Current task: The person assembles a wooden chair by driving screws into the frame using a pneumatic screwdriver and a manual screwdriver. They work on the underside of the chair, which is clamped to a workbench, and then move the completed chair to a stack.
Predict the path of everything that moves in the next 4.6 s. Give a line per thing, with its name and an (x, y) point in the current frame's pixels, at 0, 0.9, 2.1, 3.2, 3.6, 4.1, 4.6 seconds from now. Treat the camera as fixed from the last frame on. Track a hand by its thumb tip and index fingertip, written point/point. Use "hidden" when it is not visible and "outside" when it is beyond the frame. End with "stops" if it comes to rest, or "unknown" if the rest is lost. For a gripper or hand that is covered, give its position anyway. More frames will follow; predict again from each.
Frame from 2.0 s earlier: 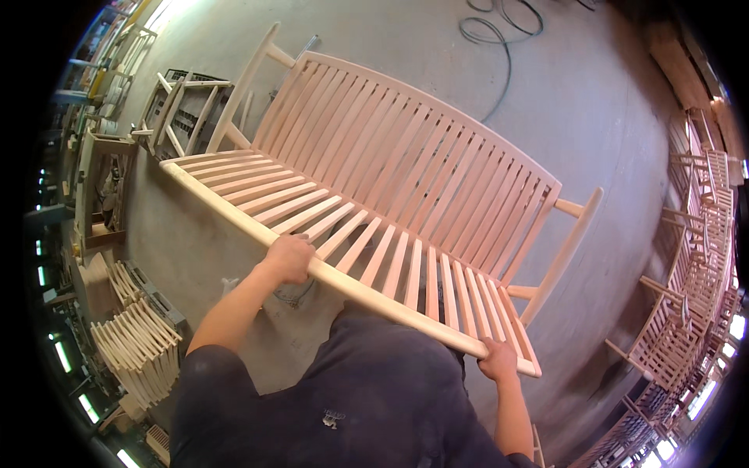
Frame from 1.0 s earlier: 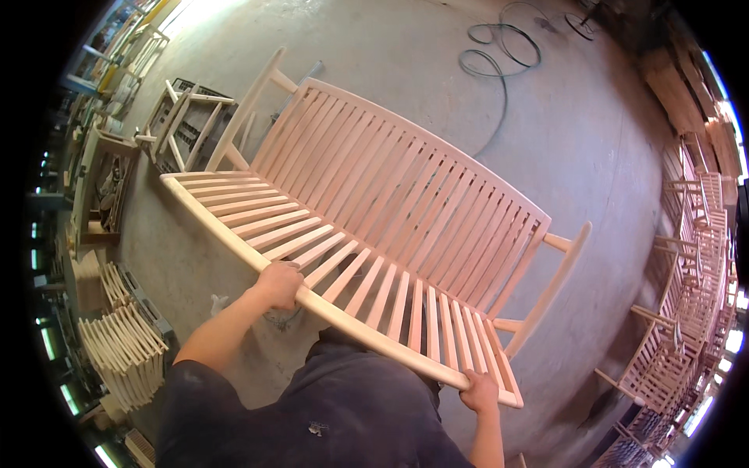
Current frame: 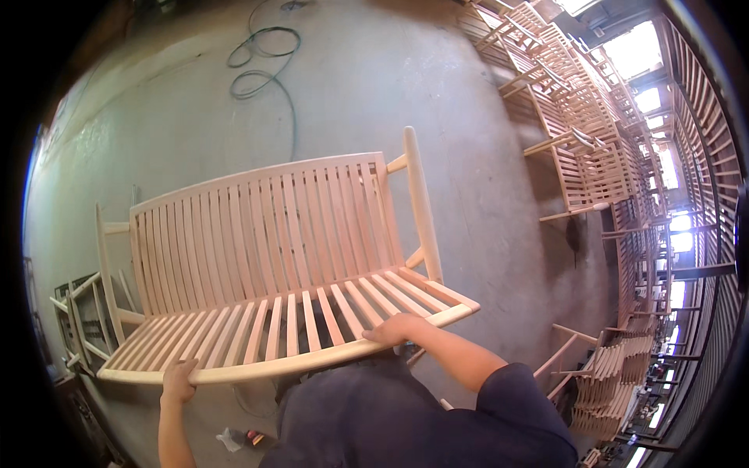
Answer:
slatted wooden bench with armrests: (272, 287) (256, 310) (340, 355) (402, 362) (430, 350) (470, 335) (476, 332)
left hand: (194, 382)/(193, 364) (210, 397)/(215, 375) (351, 415)/(348, 408) (438, 396)/(431, 389) (462, 377)/(455, 372) (499, 355)/(492, 351) (497, 347)/(491, 344)
right hand: (364, 335)/(377, 336) (394, 308)/(405, 310) (425, 293)/(431, 288) (445, 255)/(447, 248) (458, 263)/(457, 253) (480, 242)/(479, 236) (488, 244)/(483, 237)

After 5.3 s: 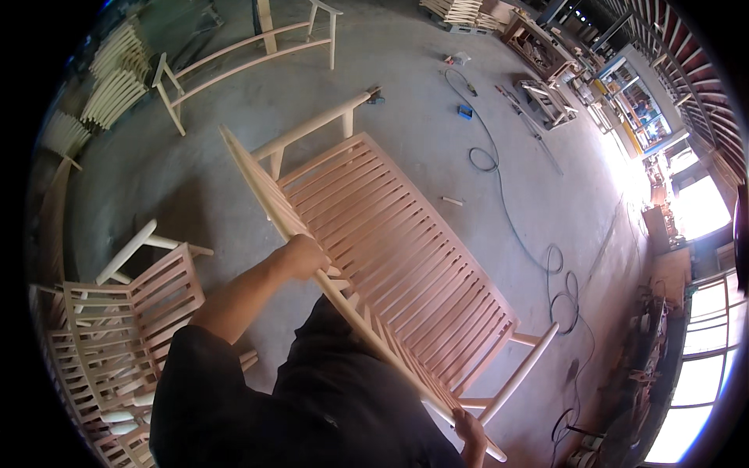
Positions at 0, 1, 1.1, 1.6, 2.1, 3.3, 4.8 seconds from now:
slatted wooden bench with armrests: (369, 295) (365, 223) (380, 224) (420, 226) (445, 271) (479, 355) (446, 330)
left hand: (309, 270)/(319, 271) (300, 197)/(314, 202) (300, 195)/(312, 199) (305, 185)/(308, 195) (422, 325)/(421, 322) (482, 446)/(477, 438) outside
right hand: (457, 411)/(454, 417) (447, 407)/(441, 417) (445, 407)/(439, 415) (444, 363)/(453, 350) (520, 461)/(521, 454) outside/(497, 455) (530, 361)/(518, 365)

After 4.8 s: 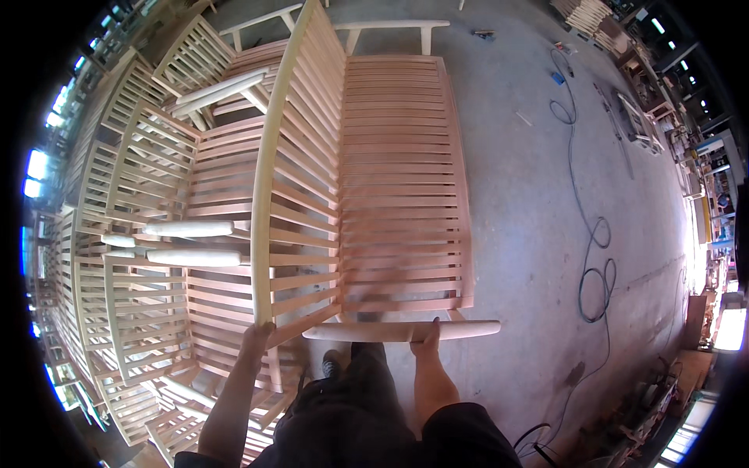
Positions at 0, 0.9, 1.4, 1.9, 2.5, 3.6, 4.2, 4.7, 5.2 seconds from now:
slatted wooden bench with armrests: (351, 187) (334, 218) (328, 270) (317, 297) (318, 349) (340, 426) (346, 424) (353, 444) (323, 346)
left hand: (270, 327)/(271, 324) (272, 334)/(268, 324) (263, 384)/(262, 376) (264, 394)/(260, 391) (280, 404)/(266, 393) outside outside outside outside
right hand: (437, 318)/(425, 315) (436, 331)/(429, 326) (419, 369)/(412, 362) (417, 389)/(417, 379) (421, 378)/(419, 369) (415, 451)/(409, 446) (405, 466)/(403, 462) outside outside

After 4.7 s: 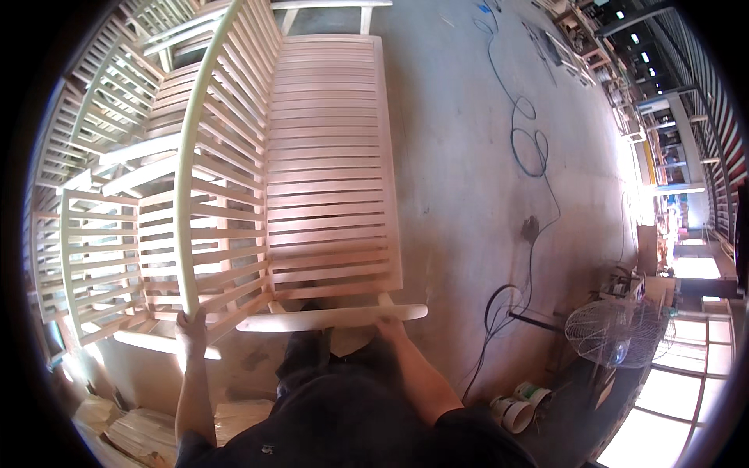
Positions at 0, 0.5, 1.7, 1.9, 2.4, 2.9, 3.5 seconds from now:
slatted wooden bench with armrests: (279, 164) (257, 157) stops
left hand: (201, 310)/(190, 312) (286, 368)/(276, 369) (396, 178)/(392, 181) (406, 152)/(400, 157) (419, 172)/(425, 176) (358, 56)/(359, 61) (417, 78)/(421, 82)
right hand: (375, 318)/(376, 322) (450, 329)/(450, 330) (516, 209)/(510, 211) (502, 165)/(499, 167) (437, 41)/(437, 44) (428, 23)/(428, 26) (426, 13)/(429, 15)

